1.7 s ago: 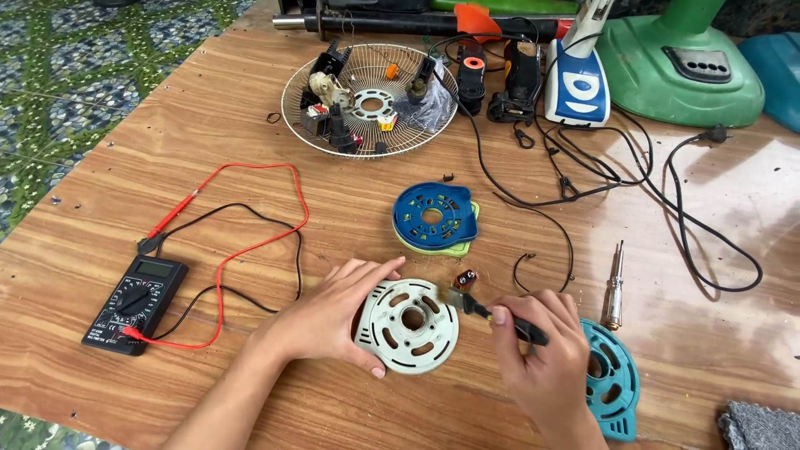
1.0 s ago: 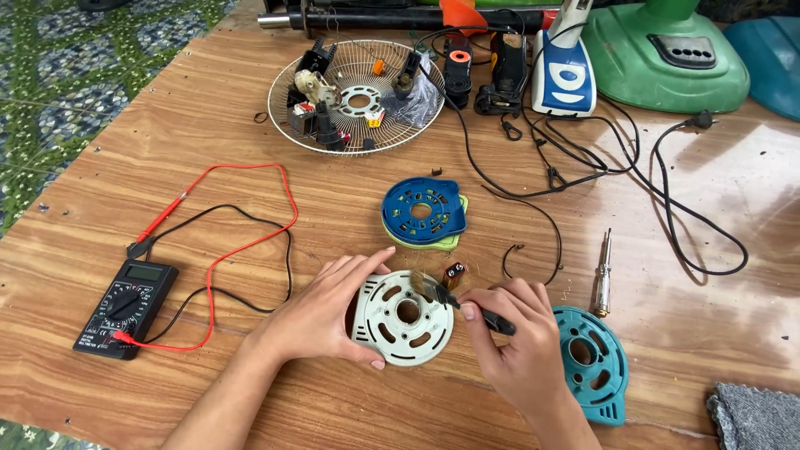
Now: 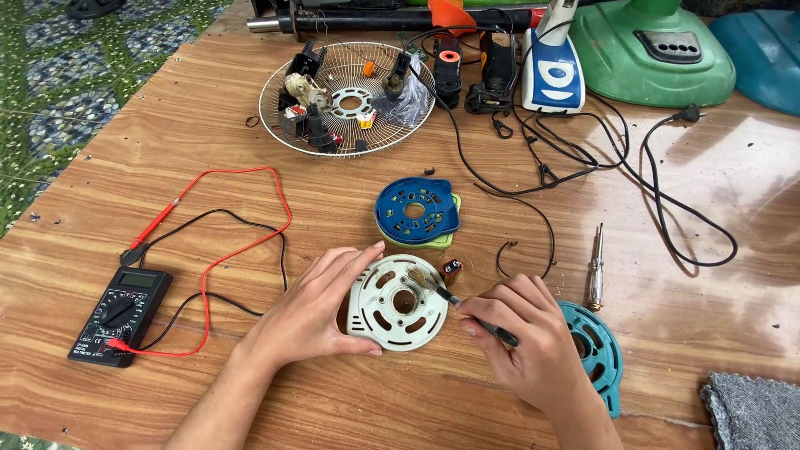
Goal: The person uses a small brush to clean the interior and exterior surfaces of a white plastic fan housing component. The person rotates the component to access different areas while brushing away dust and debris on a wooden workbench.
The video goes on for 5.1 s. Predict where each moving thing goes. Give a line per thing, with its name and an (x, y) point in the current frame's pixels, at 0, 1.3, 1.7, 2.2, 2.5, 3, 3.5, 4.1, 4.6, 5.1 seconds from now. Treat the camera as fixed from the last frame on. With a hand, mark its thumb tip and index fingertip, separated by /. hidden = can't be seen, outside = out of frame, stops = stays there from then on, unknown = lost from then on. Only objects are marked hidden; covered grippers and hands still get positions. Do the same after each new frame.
small brush with black and grey handle: (460, 305) (485, 291) (470, 283) (442, 298) (441, 295) (460, 302) (482, 291) (480, 302) (461, 294) (471, 300)
left hand: (382, 359)/(379, 245) (382, 359)/(379, 248) (381, 360)/(379, 248) (373, 348)/(364, 236) stops
right hand: (463, 319)/(461, 314) (506, 282)/(498, 284) (488, 278)/(484, 282) (449, 320)/(437, 308) (456, 320)/(462, 296) (490, 310)/(499, 302) (515, 299)/(529, 287) (508, 296)/(502, 292) (485, 303)/(475, 296) (491, 303)/(486, 298)

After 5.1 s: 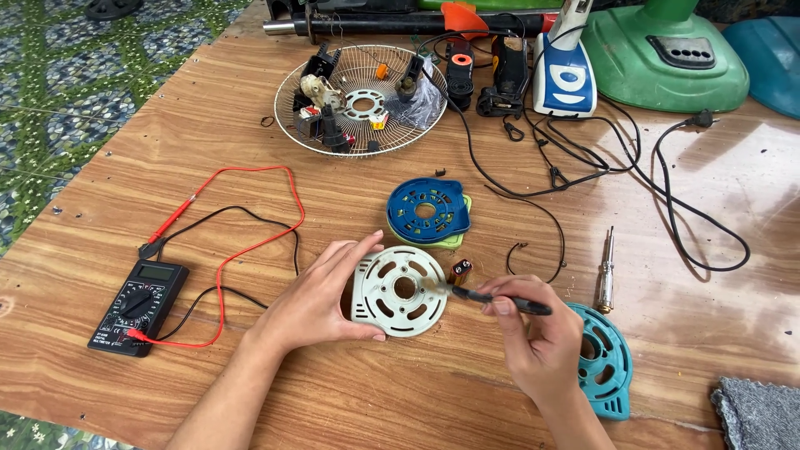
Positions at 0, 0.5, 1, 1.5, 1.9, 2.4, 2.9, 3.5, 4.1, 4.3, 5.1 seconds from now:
small brush with black and grey handle: (481, 296) (477, 292) (478, 295) (472, 292) (488, 289) (487, 293) (470, 324) (475, 317) (448, 331) (427, 332) (442, 336)
right hand: (502, 300)/(496, 294) (497, 296)/(492, 290) (494, 299)/(491, 296) (491, 299)/(485, 294) (501, 297)/(494, 294) (510, 297)/(498, 292) (489, 308)/(477, 315) (486, 310)/(480, 318) (456, 330)/(449, 334) (442, 336)/(433, 335) (452, 331)/(445, 336)

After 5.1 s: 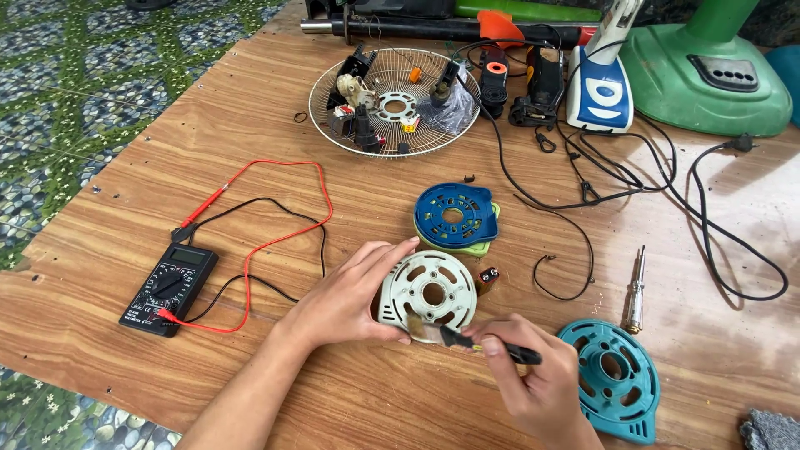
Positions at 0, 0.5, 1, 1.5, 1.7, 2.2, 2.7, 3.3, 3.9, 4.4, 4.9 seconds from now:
small brush with black and grey handle: (474, 342) (484, 344) (524, 331) (523, 314) (524, 303) (509, 302) (465, 313) (458, 303) (465, 324) (460, 299) (465, 318)
right hand: (485, 338)/(476, 342) (497, 335)/(486, 341) (539, 316)/(520, 321) (544, 303)/(525, 307) (535, 304)/(526, 300) (520, 307)/(510, 303) (479, 340)/(466, 330) (466, 336)/(456, 319) (484, 341)/(464, 336) (477, 338)/(460, 322) (487, 344)/(476, 330)

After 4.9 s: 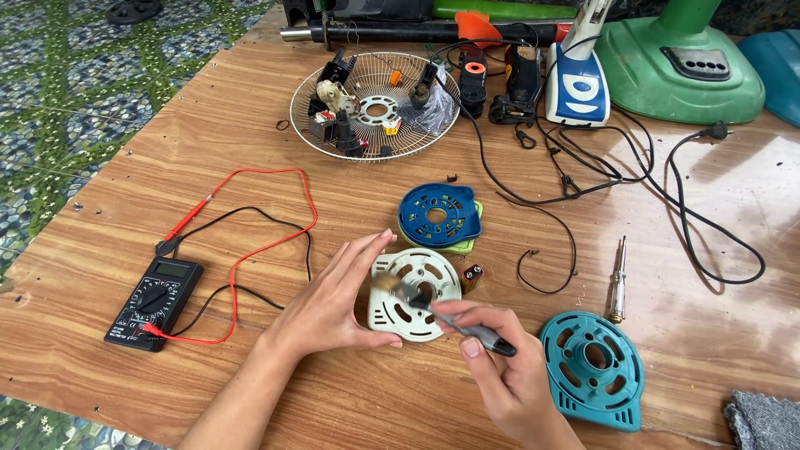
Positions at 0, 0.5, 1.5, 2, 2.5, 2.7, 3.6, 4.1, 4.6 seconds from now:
white plastic fan housing: (416, 294) (416, 294) (417, 297) (416, 297) (417, 296) (416, 295) (412, 297) (406, 291) (387, 250)
small brush with black and grey handle: (444, 315) (451, 331) (448, 334) (466, 332) (478, 334) (491, 337) (504, 306) (492, 318) (555, 281)
left hand: (401, 349)/(388, 235) (395, 355)/(386, 235) (394, 361)/(385, 237) (395, 359)/(387, 238) (396, 355)/(389, 238) (397, 351)/(389, 239) (394, 350)/(391, 237) (389, 343)/(380, 232) (376, 307)/(342, 207)
right hand: (466, 340)/(455, 326) (479, 341)/(477, 332) (477, 342)/(474, 338) (495, 328)/(492, 327) (509, 321)/(501, 319) (514, 326)/(508, 323) (534, 304)/(526, 302) (518, 310)/(507, 307) (593, 316)/(585, 299)

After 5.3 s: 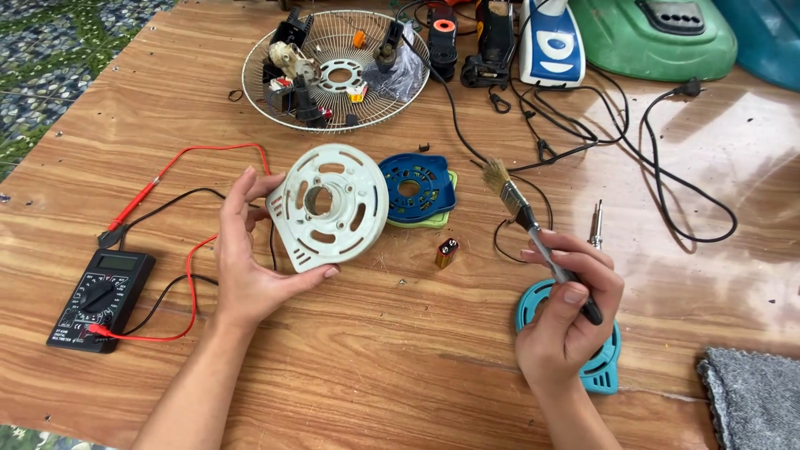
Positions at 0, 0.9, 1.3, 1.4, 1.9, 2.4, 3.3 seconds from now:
white plastic fan housing: (328, 205) (357, 238) (354, 240) stops
small brush with black and grey handle: (539, 240) (415, 277) (429, 248) (420, 267) (400, 273) (422, 263) (446, 255)
left hand: (334, 269)/(251, 171) (356, 293)/(306, 187) (358, 298)/(305, 189) (360, 299)/(308, 191) (360, 298)/(311, 190) (361, 298)/(312, 194) (349, 300)/(315, 191)
right hand: (580, 289)/(565, 260) (443, 301)/(430, 276) (442, 290)/(438, 265) (438, 294)/(432, 269) (423, 298)/(418, 273) (434, 282)/(430, 255) (460, 283)/(458, 260)

